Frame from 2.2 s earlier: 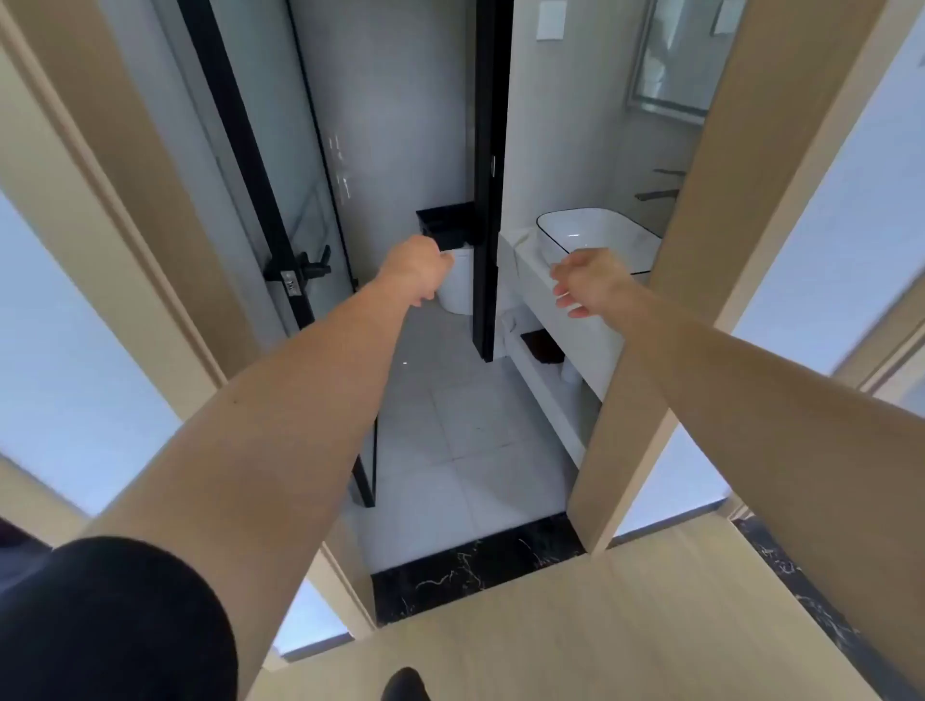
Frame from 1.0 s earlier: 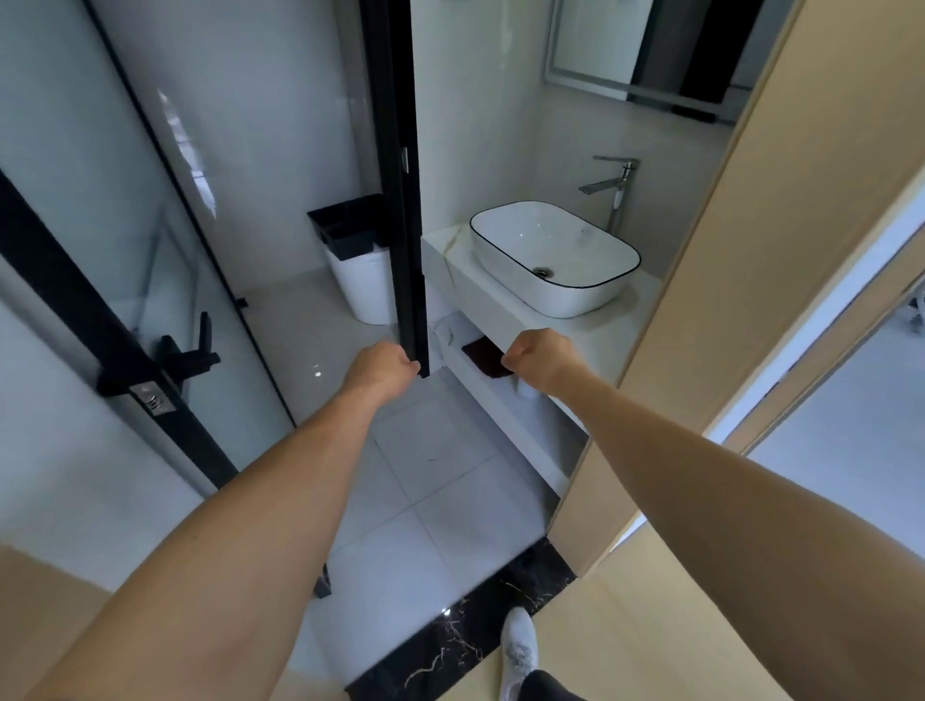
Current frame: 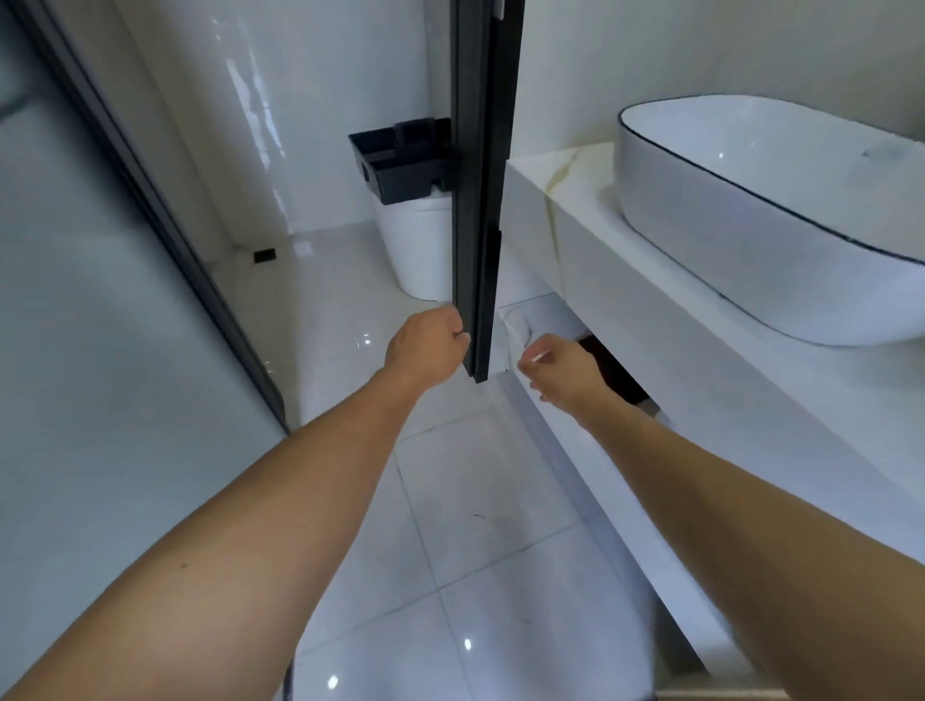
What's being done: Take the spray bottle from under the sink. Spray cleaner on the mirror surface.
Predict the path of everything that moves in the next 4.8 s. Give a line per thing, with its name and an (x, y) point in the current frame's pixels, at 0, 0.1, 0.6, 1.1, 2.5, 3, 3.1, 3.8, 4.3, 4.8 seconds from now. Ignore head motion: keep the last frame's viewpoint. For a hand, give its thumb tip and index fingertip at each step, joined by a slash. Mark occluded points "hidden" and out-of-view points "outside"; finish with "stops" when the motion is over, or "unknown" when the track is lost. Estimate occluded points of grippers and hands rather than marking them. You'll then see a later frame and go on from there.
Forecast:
white spray bottle with green trigger: (670, 441) (670, 441) (670, 441) (670, 441) (560, 431) (448, 343) (434, 285) hidden hidden hidden
left hand: (458, 332)/(453, 335) (470, 353)/(466, 351) (509, 400)/(506, 391) (567, 427)/(569, 404) (531, 393)/(551, 416) (416, 334)/(433, 330) (410, 295)/(407, 277) unknown
right hand: (520, 361)/(522, 364) (518, 380)/(521, 381) (539, 425)/(544, 421) (619, 464)/(633, 459) (568, 411)/(581, 411) (453, 319)/(453, 314) (431, 268)/(433, 259) unknown

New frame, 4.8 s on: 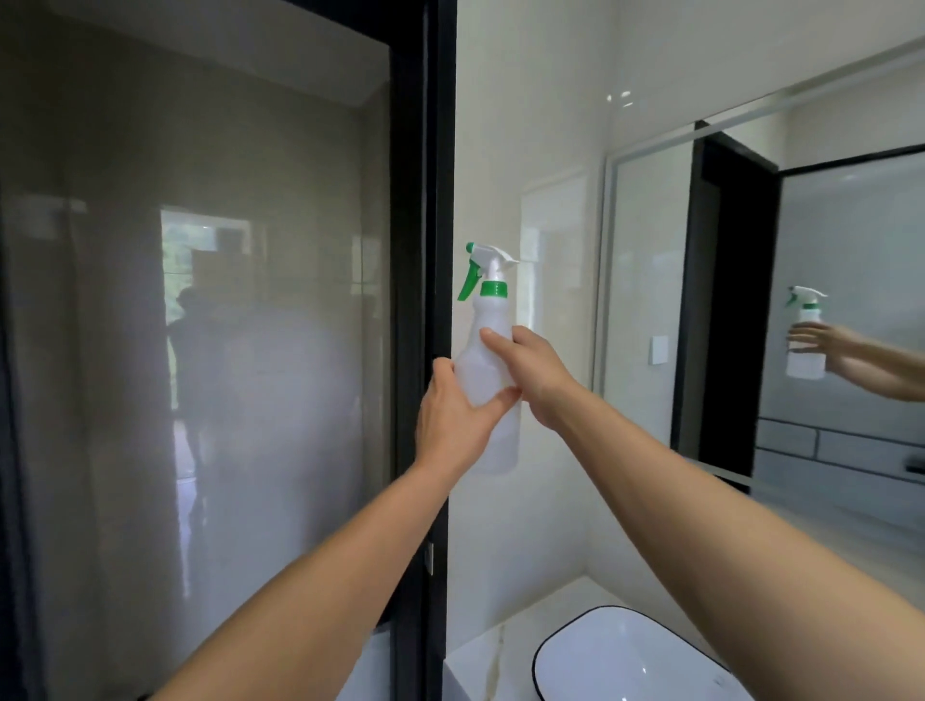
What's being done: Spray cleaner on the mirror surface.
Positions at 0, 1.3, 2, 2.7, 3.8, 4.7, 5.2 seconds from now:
white spray bottle with green trigger: (488, 369) (795, 352) (840, 375) (781, 380) (735, 346) (729, 361) (757, 345)
left hand: (521, 387)/(466, 377) (772, 325)/(770, 349) (811, 249)/(823, 257) (772, 253)/(767, 274) (769, 317)/(761, 292) (758, 324)/(756, 304) (785, 309)/(780, 288)
right hand: (485, 328)/(485, 343) (808, 298)/(807, 305) (833, 312)/(822, 320) (786, 324)/(782, 330) (752, 317)/(737, 309) (697, 386)/(737, 356) (729, 372)/(769, 344)

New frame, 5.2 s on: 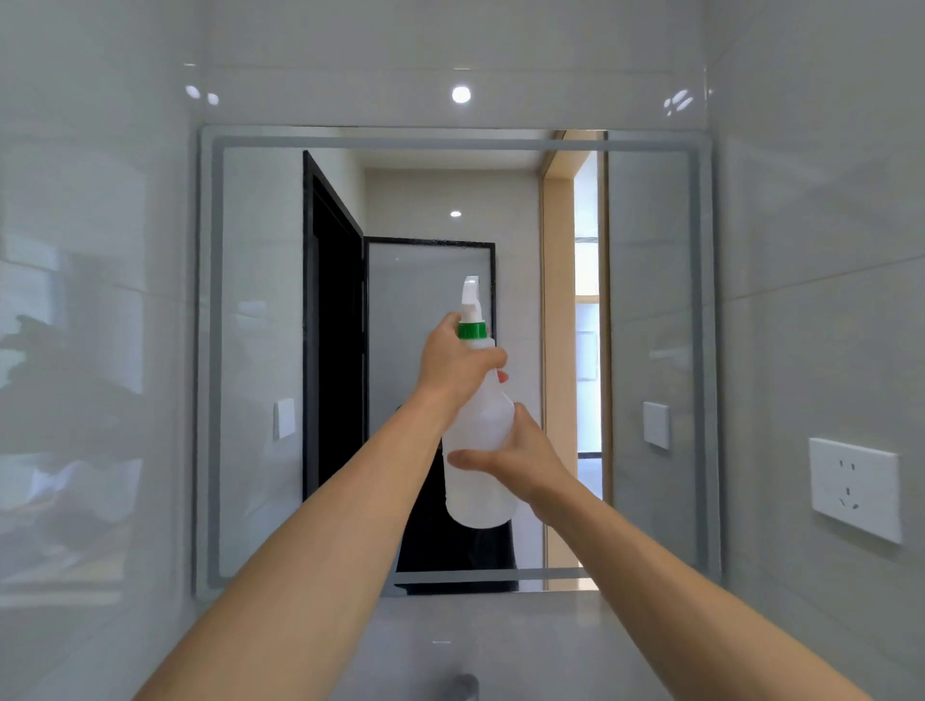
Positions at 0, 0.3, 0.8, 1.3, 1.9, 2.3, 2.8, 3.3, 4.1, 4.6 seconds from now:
white spray bottle with green trigger: (478, 416) (533, 418) (615, 419) (616, 421) (428, 377) (300, 389) (218, 457) (251, 550) (387, 560) (506, 572)
left hand: (500, 366)/(485, 340) (559, 366)/(545, 346) (643, 367)/(628, 342) (646, 366)/(621, 337) (448, 321)/(435, 300) (316, 328)/(302, 309) (245, 398)/(234, 375) (274, 495)/(271, 469) (411, 509)/(413, 473) (528, 516)/(522, 488)
right hand: (451, 459)/(480, 411) (500, 459)/(533, 416) (579, 456)/(611, 415) (582, 456)/(614, 415) (395, 417)/(414, 368) (251, 434)/(292, 389) (171, 509)/(225, 459) (204, 606)/(268, 548) (345, 607)/(399, 556) (469, 614)/(520, 569)

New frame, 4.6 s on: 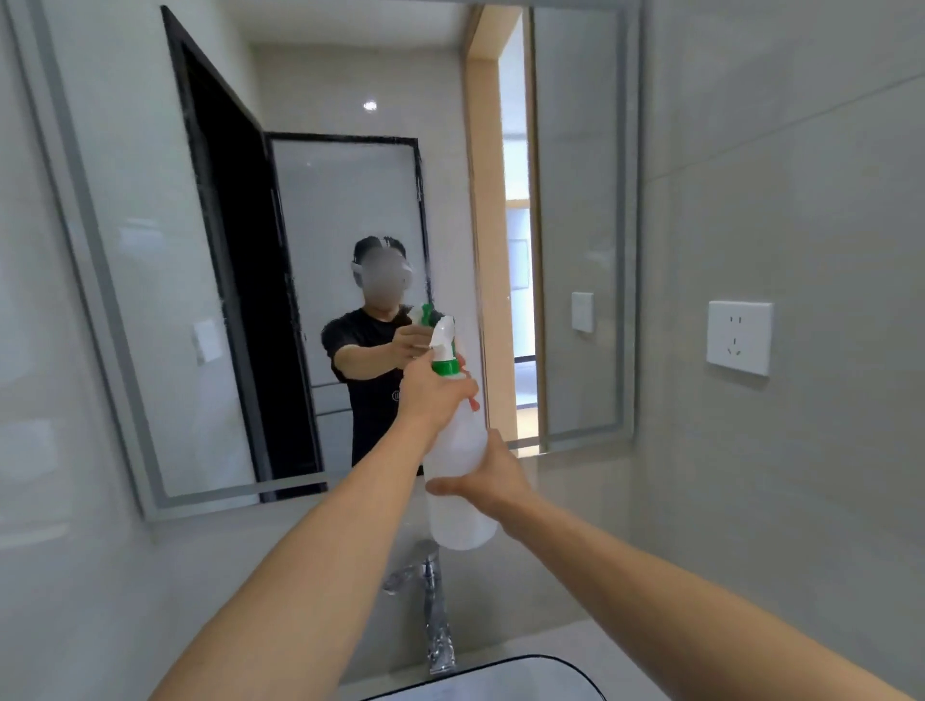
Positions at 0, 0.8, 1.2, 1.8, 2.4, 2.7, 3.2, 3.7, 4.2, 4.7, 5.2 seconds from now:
white spray bottle with green trigger: (457, 444) (581, 470) (603, 507) (576, 562) (458, 576) (396, 589) (285, 631) (192, 659) (146, 458) (99, 228) (177, 209)
left hand: (473, 394)/(466, 371) (607, 422)/(593, 399) (629, 468)/(613, 434) (604, 519)/(588, 485) (473, 533)/(457, 505) (409, 537)/(388, 506) (301, 571)/(281, 543) (195, 593)/(174, 571) (162, 407)/(137, 374) (97, 143)/(64, 109) (180, 132)/(154, 91)
right hand: (426, 482)/(469, 442) (543, 503)/(577, 461) (568, 544)/(602, 510) (545, 601)/(571, 564) (437, 635)/(464, 578) (365, 655)/(399, 583) outside/(295, 632) outside/(203, 658) (100, 532)/(163, 460) (46, 286)/(114, 232) (141, 261)/(192, 215)

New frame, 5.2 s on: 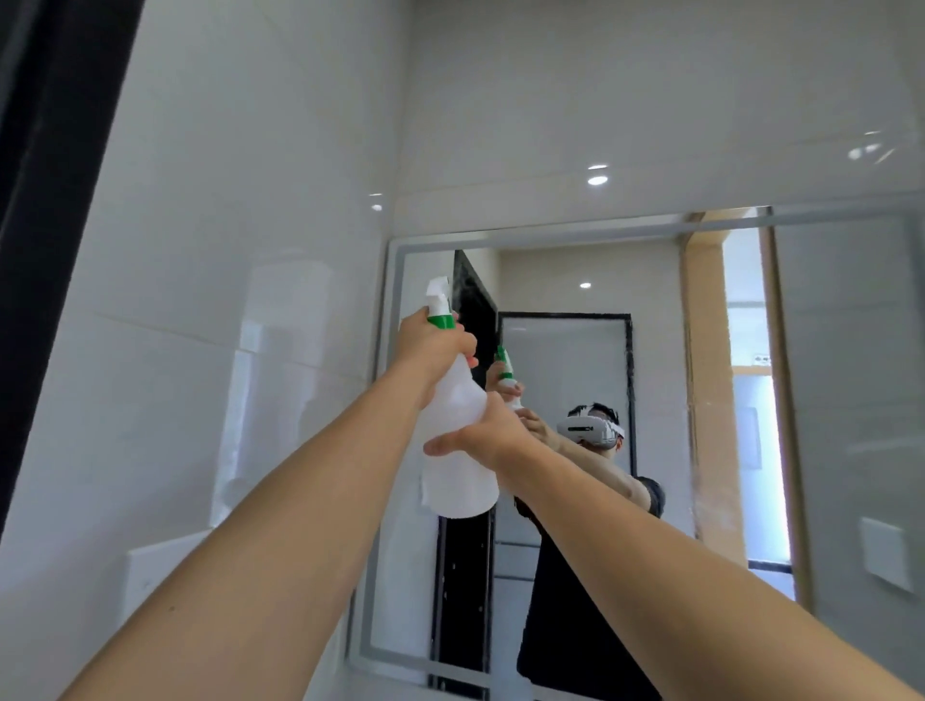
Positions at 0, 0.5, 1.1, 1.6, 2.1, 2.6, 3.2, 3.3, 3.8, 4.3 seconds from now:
white spray bottle with green trigger: (454, 409) (548, 409) (688, 416) (838, 435) outside (757, 428) (485, 418) (455, 416) (383, 460) (458, 493)
left hand: (470, 356)/(460, 329) (575, 364)/(561, 332) (719, 366)/(702, 330) (878, 375)/(854, 345) outside (785, 366)/(760, 343) (506, 370)/(492, 343) (471, 367)/(459, 343) (405, 413)/(399, 384) (487, 450)/(477, 410)
right hand: (423, 450)/(460, 411) (512, 449)/(549, 404) (653, 461)/(687, 416) (785, 479)/(822, 437) (878, 496)/outside (713, 479)/(743, 430) (449, 465)/(485, 418) (414, 463)/(454, 416) (350, 504)/(392, 459) (424, 528)/(468, 491)

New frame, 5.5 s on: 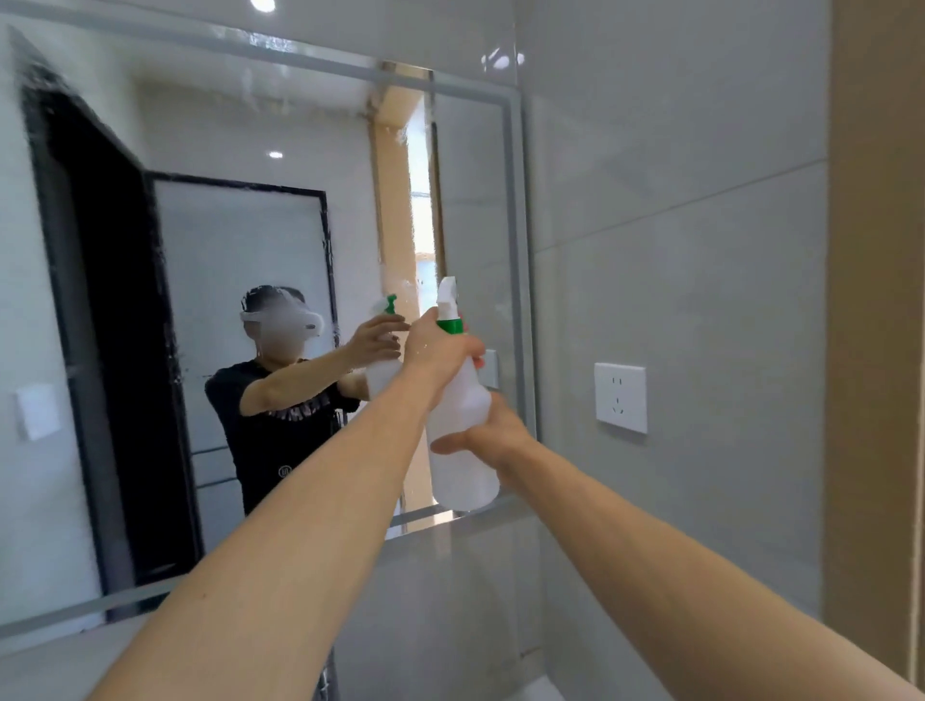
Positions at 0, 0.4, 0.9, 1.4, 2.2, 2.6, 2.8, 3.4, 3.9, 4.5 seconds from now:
white spray bottle with green trigger: (461, 408) (499, 452) (488, 521) (489, 583) (318, 621) (151, 630) (89, 647) outside outside (396, 641)
left hand: (485, 359)/(468, 331) (520, 398)/(504, 377) (509, 471)/(486, 435) (502, 531)/(488, 506) (331, 560)/(311, 523) (161, 561)/(138, 527) (95, 561)/(69, 544) (53, 648)/(34, 643) (186, 611)/(171, 613) (399, 550)/(388, 552)
right hand: (425, 446)/(461, 403) (469, 494)/(497, 450) (456, 571)/(487, 517) (463, 639)/(496, 583) (294, 692)/(330, 609) outside/(171, 611) outside/(110, 638) outside outside outside/(402, 635)

